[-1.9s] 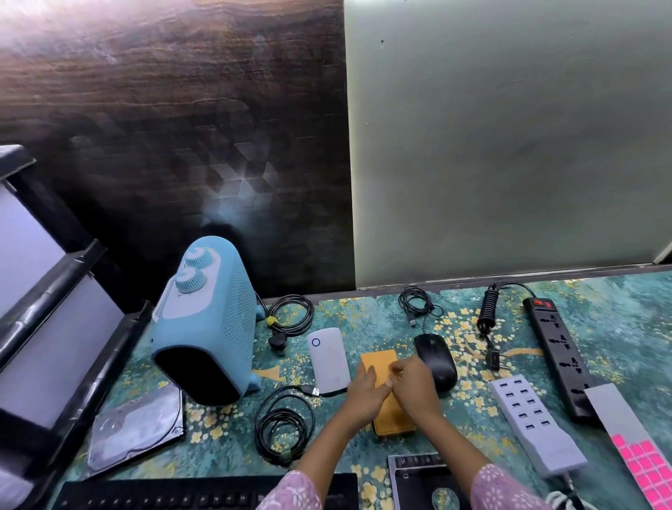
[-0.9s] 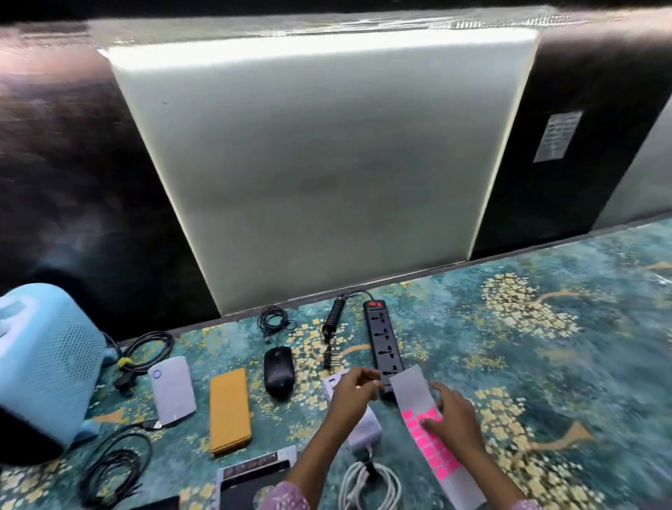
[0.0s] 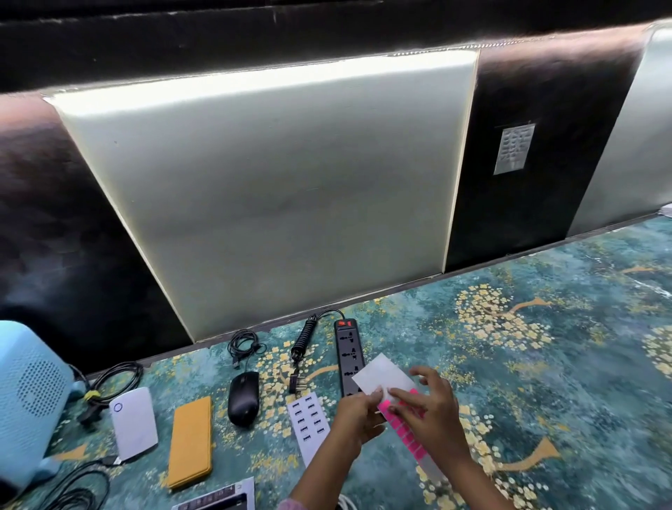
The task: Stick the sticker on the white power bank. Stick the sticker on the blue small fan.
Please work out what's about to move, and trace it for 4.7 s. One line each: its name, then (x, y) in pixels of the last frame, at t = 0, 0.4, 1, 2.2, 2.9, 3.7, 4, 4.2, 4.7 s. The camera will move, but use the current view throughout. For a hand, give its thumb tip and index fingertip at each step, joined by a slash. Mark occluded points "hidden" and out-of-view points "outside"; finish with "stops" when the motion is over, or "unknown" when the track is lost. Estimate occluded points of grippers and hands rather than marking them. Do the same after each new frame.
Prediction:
sheet of pink stickers: (402, 419) (404, 411) (423, 459) (227, 414) (227, 414) (227, 414) (227, 414) (227, 414) (380, 463)
white power bank: (133, 423) (133, 423) (133, 423) (150, 422) (147, 428) (154, 429) (148, 426) (138, 415) (135, 426)
small pink sticker: (384, 404) (385, 408) (441, 387) (155, 417) (146, 421) (138, 424) stops
left hand: (381, 391)/(378, 404) (380, 389)/(381, 401) (359, 402)/(364, 406) (125, 418)/(124, 390) (115, 431)/(128, 398) (118, 426)/(131, 394) (112, 424)/(115, 392) (141, 426)/(147, 401) (316, 424)/(325, 412)
right hand: (390, 407)/(389, 391) (386, 412)/(388, 406) (422, 430)/(440, 388) (149, 422)/(139, 423) (115, 423)/(134, 406) (129, 420)/(149, 398) (165, 409)/(167, 397) (216, 412)/(216, 401) (401, 438)/(410, 418)

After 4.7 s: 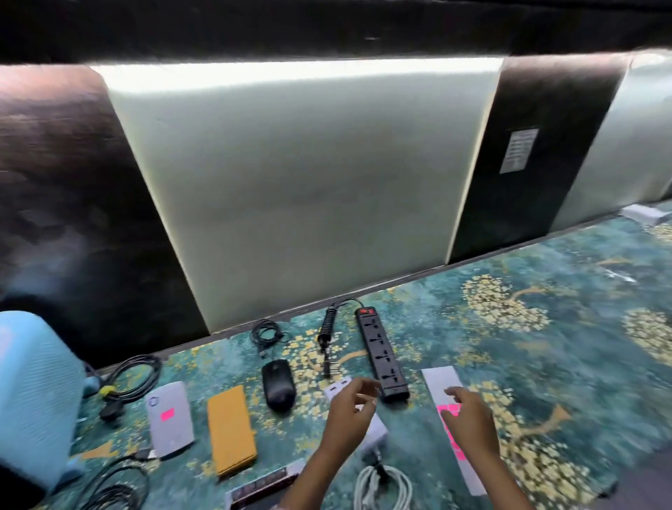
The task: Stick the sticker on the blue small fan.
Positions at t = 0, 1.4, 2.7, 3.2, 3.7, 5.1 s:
sheet of pink stickers: (453, 428) (461, 409) (457, 435) (453, 429) stops
small blue fan: (34, 405) (34, 405) (34, 405) (34, 405) (34, 405) outside
small pink sticker: hidden (446, 379) hidden (303, 402) (93, 464) outside
left hand: (369, 402)/(382, 389) (434, 373)/(443, 382) (369, 408)/(372, 399) (218, 453)/(218, 435) outside outside
right hand: (441, 412)/(446, 393) (450, 382)/(446, 368) (442, 415)/(441, 382) (297, 426)/(301, 404) (90, 485)/(90, 472) outside

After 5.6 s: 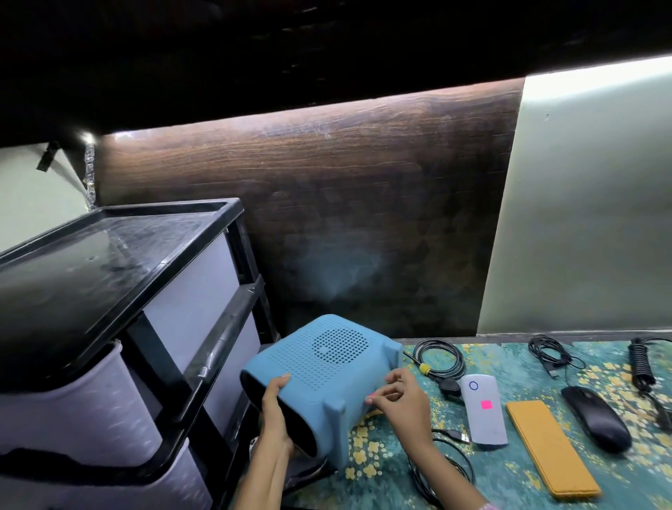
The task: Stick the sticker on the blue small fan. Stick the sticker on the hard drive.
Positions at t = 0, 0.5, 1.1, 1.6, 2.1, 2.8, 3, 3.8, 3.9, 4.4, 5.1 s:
small blue fan: (320, 383) (319, 386) (314, 369) (318, 366) (363, 360) stops
left hand: (293, 377)/(304, 379) (293, 378)/(302, 383) (295, 369)/(295, 370) (319, 379)/(288, 390) (393, 416)/(330, 381) (452, 446)/(402, 432) (531, 443)/(496, 414) outside outside outside outside
right hand: (365, 402)/(381, 389) (391, 368)/(405, 366) (365, 386)/(379, 368) (380, 359)/(367, 371) (387, 377)/(380, 371) (490, 418)/(482, 408) (606, 441)/(597, 428) outside outside outside outside

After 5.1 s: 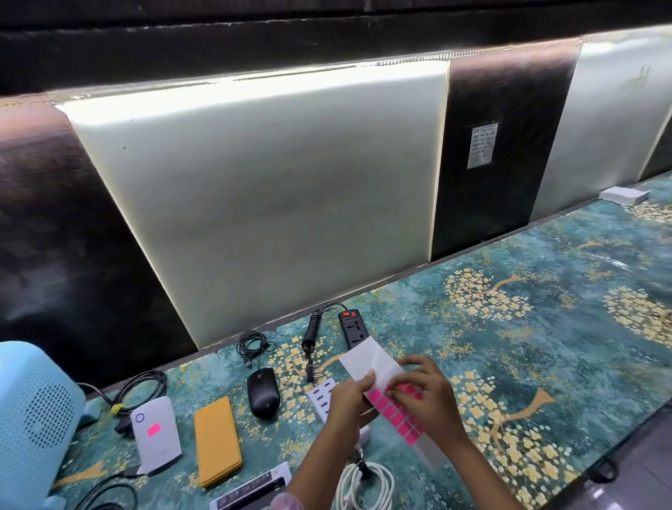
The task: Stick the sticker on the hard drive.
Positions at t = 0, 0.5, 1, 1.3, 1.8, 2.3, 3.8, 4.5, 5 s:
sheet of pink stickers: (394, 403) (423, 425) (427, 432) stops
small pink sticker: (390, 391) (309, 406) (230, 421) (175, 431) outside hidden outside outside outside
left hand: (374, 374)/(372, 387) (363, 385)/(364, 384) (283, 401)/(285, 393) (86, 483)/(73, 466) outside outside outside outside outside
right hand: (390, 390)/(388, 382) (421, 407)/(437, 367) (344, 410)/(351, 377) (169, 456)/(170, 438) outside outside outside outside outside

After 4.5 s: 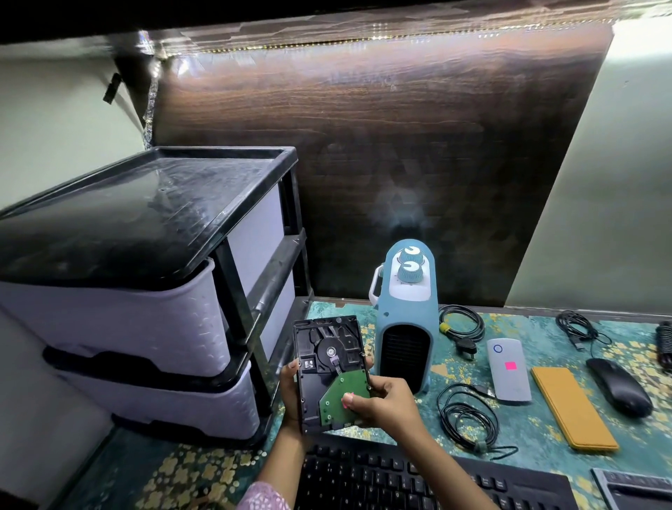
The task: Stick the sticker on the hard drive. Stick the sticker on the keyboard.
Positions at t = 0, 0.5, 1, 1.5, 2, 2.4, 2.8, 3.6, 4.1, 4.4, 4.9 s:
left hand: (320, 331)/(357, 324) (322, 336)/(331, 345) (365, 365)/(323, 353) (361, 366)/(319, 346) (427, 419)/(429, 404) (595, 421)/(599, 405) outside outside outside outside outside
right hand: (344, 402)/(344, 391) (364, 397)/(354, 398) (430, 395)/(427, 401) (454, 395)/(450, 397) (503, 400)/(503, 401) outside outside outside outside outside outside

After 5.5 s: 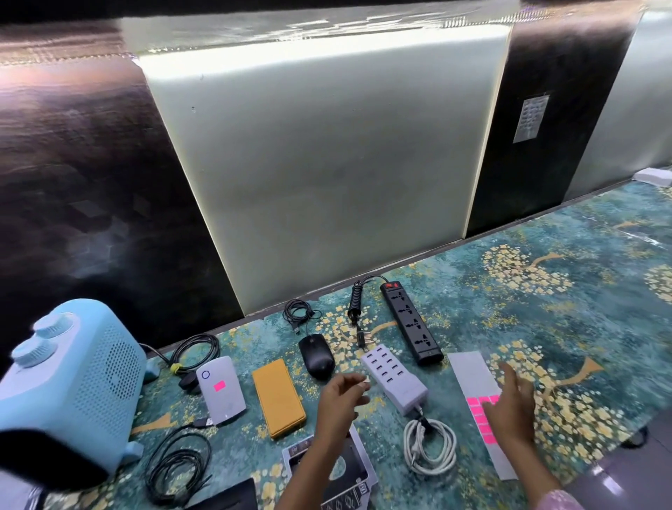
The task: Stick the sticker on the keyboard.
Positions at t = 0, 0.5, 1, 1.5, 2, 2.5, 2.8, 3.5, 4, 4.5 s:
sheet of pink stickers: (482, 412) (435, 421) stops
black keyboard: (229, 498) (229, 498) (229, 498) outside outside outside outside outside outside outside
small pink sticker: (338, 362) (250, 420) outside outside outside outside outside outside outside hidden
left hand: (361, 384)/(363, 382) (201, 446)/(202, 440) outside outside outside outside outside outside outside outside
right hand: (486, 409)/(496, 371) (267, 443)/(271, 411) outside outside outside outside outside outside/(80, 484) outside outside

